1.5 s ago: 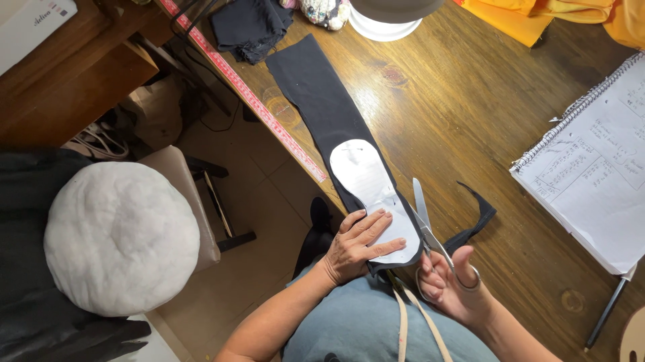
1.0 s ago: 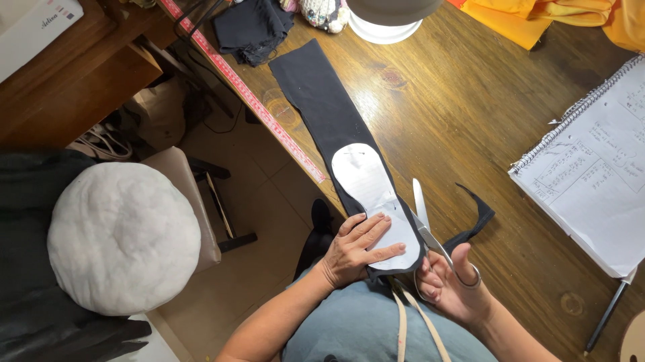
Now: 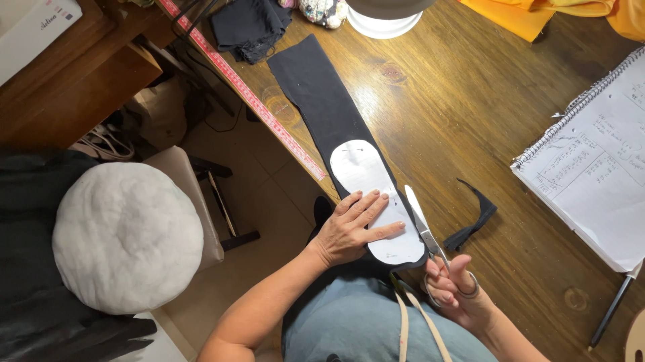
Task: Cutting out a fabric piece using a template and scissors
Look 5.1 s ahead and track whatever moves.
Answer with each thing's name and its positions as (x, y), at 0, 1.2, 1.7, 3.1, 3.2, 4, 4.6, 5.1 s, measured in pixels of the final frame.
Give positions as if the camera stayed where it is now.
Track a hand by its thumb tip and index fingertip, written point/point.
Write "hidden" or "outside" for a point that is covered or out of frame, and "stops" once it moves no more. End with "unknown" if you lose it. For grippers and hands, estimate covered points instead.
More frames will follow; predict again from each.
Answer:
metal scissors: (430, 241) (434, 242) (434, 235) (430, 236) (429, 231) (428, 219) (424, 212) (424, 211)
white paper template pinned to black fabric: (377, 203) (384, 213) (384, 214) (387, 218) (387, 221) (391, 229) stops
long black fabric strip: (316, 90) (324, 96) (325, 99) (325, 99) (325, 99) (332, 108) (335, 112) (335, 112)
left hand: (371, 224)/(402, 225) (398, 237)/(413, 234) (393, 239)/(413, 234) (408, 247)/(416, 241) (409, 248)/(416, 242) (403, 255)/(417, 250) (406, 258)/(420, 254) (409, 261)/(420, 255)
right hand: (465, 259)/(435, 274) (468, 254)/(426, 266) (471, 243)/(414, 248) (462, 252)/(423, 259) (464, 244)/(412, 243) (463, 224)/(392, 224) (456, 217)/(427, 239) (448, 224)/(433, 241)

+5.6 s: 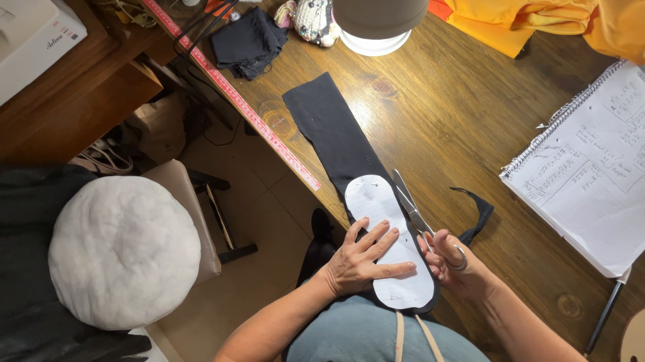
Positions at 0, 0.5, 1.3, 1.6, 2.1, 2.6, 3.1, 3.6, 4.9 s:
metal scissors: (418, 220) (414, 212) (526, 228) (541, 266) (436, 250) (485, 167) (446, 63) (480, 169) (426, 197)
white paper template pinned to black fabric: (389, 241) (389, 244) (393, 240) (399, 204) (389, 184) (378, 176) (378, 177) (379, 176) (375, 179)
long black fabric strip: (330, 126) (330, 126) (392, 121) (443, 85) (448, 73) (444, 71) (451, 81) stops
curved black fabric scrap: (483, 213) (483, 213) (507, 270) (564, 273) stops
left hand: (404, 272)/(414, 264) (404, 277)/(412, 270) (390, 146)/(398, 118) (438, 102)/(451, 79) (413, 194)/(429, 157) (397, 132)/(395, 89) (418, 177)/(425, 147) (406, 157)/(411, 131) (405, 167)/(414, 136)
right hand: (445, 232)/(425, 250) (437, 221)/(420, 240) (498, 253)/(527, 248) (501, 284)/(530, 284) (414, 267)/(417, 271) (446, 188)/(453, 190) (436, 89)/(451, 71) (481, 182)/(461, 193) (402, 210)/(409, 226)

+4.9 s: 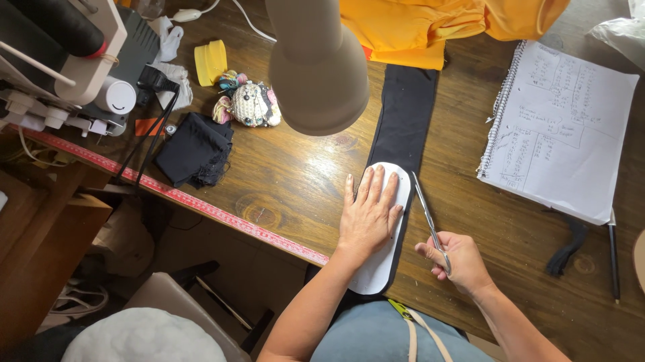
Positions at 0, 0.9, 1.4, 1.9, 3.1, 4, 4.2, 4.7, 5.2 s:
metal scissors: (430, 223) (431, 209) (432, 198) (438, 190) (433, 179) (429, 164) (428, 161) (418, 152) (396, 151)
left hand: (402, 206)/(396, 175) (402, 206)/(390, 173) (403, 205)/(391, 172) (403, 205)/(389, 172) (405, 213)/(386, 179) (405, 214)/(386, 185) (405, 214)/(391, 184) stops
right hand: (415, 245)/(427, 255) (419, 234)/(432, 241) (425, 224)/(437, 228) (442, 219)/(448, 218) (443, 207)/(459, 200) (451, 188)/(461, 175) (453, 184)/(461, 170) (444, 177)/(447, 155) (432, 175)/(427, 147)

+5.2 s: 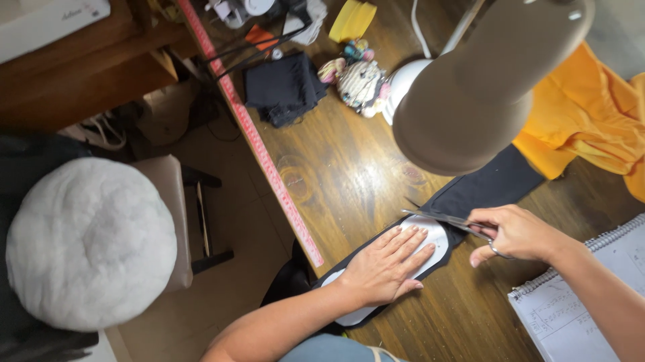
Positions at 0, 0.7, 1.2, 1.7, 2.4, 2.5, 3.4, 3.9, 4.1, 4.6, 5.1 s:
metal scissors: (451, 220) (442, 213) (494, 246) (555, 285) (423, 285) stops
white paper template pinned to black fabric: (385, 269) (385, 269) (392, 271) (361, 258) (390, 289) (391, 289) (393, 291) (395, 279) (395, 283) (394, 286) (393, 292)
left hand: (424, 287)/(432, 246) (423, 288)/(431, 246) (390, 255)/(375, 222) (351, 249)/(339, 235) (381, 322)/(375, 270) (384, 330)/(379, 279) (378, 348)/(388, 328) (381, 324)/(382, 321) (377, 342)/(381, 329) outside/(387, 351) outside
right hand: (468, 267)/(484, 240) (458, 253)/(480, 226) unknown

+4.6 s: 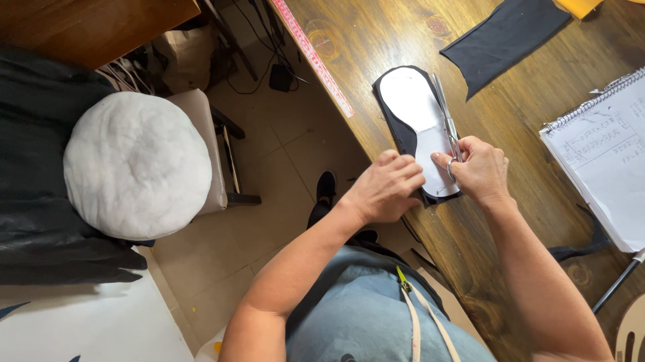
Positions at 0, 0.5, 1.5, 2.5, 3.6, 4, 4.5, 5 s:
metal scissors: (450, 127) (450, 127) (465, 232) (459, 234) (465, 230) (470, 246) (404, 124) (443, 57)
white paper template pinned to black fabric: (422, 131) (421, 132) (426, 131) (426, 135) (424, 134) (424, 137) (412, 136) (434, 88)
left hand: (418, 206)/(418, 184) (422, 213)/(431, 190) (414, 219)/(422, 197) (406, 193)/(413, 188) (421, 179)/(401, 166) (415, 189)/(403, 149) (393, 182)/(375, 145) (386, 109)/(384, 83)
right hand: (437, 157)/(453, 156) (437, 157)/(453, 156) (474, 273)/(477, 275) (470, 276)/(484, 279) (477, 279)/(487, 269) (480, 289)/(496, 281) (413, 148)/(419, 125) (438, 89)/(454, 70)

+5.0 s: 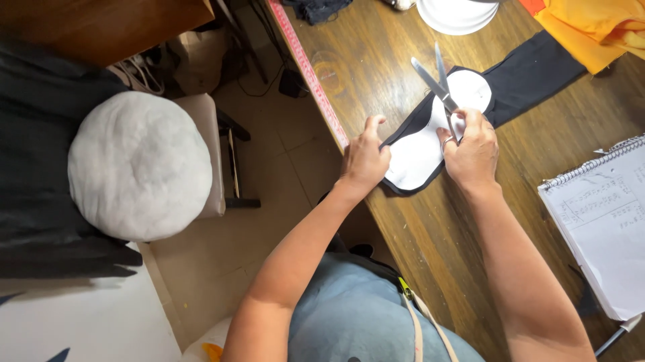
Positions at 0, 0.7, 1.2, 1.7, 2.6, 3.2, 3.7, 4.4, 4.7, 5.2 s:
metal scissors: (447, 101) (433, 197) (377, 208) (370, 208) (362, 209) (356, 183) (352, 181) (349, 179) (348, 171) (344, 165)
white paper template pinned to black fabric: (435, 132) (431, 126) (429, 127) (428, 128) (424, 128) (422, 130) (420, 133) (416, 137) stops
left hand: (385, 149)/(385, 122) (366, 153)/(369, 130) (364, 156)/(368, 127) (357, 158)/(361, 131) (354, 158)/(356, 136) (357, 156)/(355, 136) (355, 158)/(356, 138) (352, 158)/(355, 139) (349, 153)/(355, 135) (344, 148)/(359, 135)
right hand: (440, 132)/(457, 116) (421, 216)/(423, 213) (377, 237)/(369, 247) (358, 233)/(356, 241) (338, 232)/(352, 243) (333, 203)/(336, 210) (325, 197)/(328, 207) (325, 185)/(323, 196) (320, 176)/(319, 188) (314, 165)/(311, 181)

